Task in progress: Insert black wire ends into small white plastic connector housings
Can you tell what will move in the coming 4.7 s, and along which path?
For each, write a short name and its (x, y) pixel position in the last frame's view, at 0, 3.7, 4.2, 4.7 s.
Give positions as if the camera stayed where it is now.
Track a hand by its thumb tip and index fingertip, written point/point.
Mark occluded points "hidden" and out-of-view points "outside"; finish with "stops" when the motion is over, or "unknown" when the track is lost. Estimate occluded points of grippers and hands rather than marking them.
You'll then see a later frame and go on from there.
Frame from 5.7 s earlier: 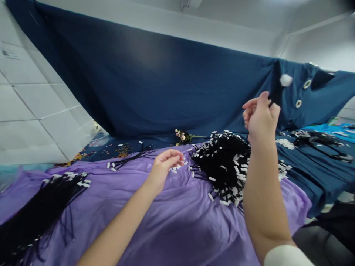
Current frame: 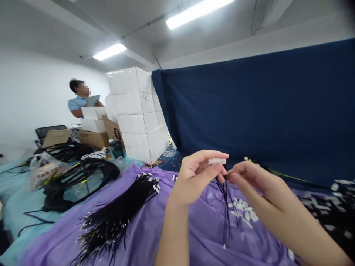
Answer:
black wire harness with loose ends: (224, 188) hidden hidden (220, 167)

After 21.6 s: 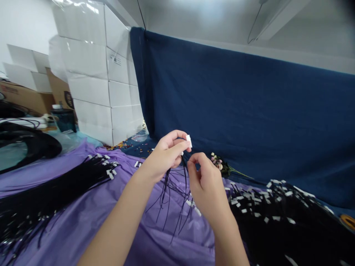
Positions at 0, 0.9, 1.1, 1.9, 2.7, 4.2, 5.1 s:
black wire harness with loose ends: (176, 185) (171, 185) (172, 187) (173, 192) (170, 196) stops
small white connector housing: (189, 140) (187, 142) (188, 143) (191, 145) (193, 153) (192, 154) (190, 155)
left hand: (192, 142)/(189, 141) (192, 143)/(188, 143) (191, 144)/(188, 143) (194, 145)/(192, 143) (195, 152)/(196, 152) (194, 154)/(200, 153) (193, 154)/(199, 154)
right hand: (191, 165)/(188, 169) (246, 151)/(251, 153) (253, 152)/(260, 155) (237, 162)/(246, 153) (227, 158)/(237, 153) (227, 167)/(234, 156) (234, 180)/(213, 168)

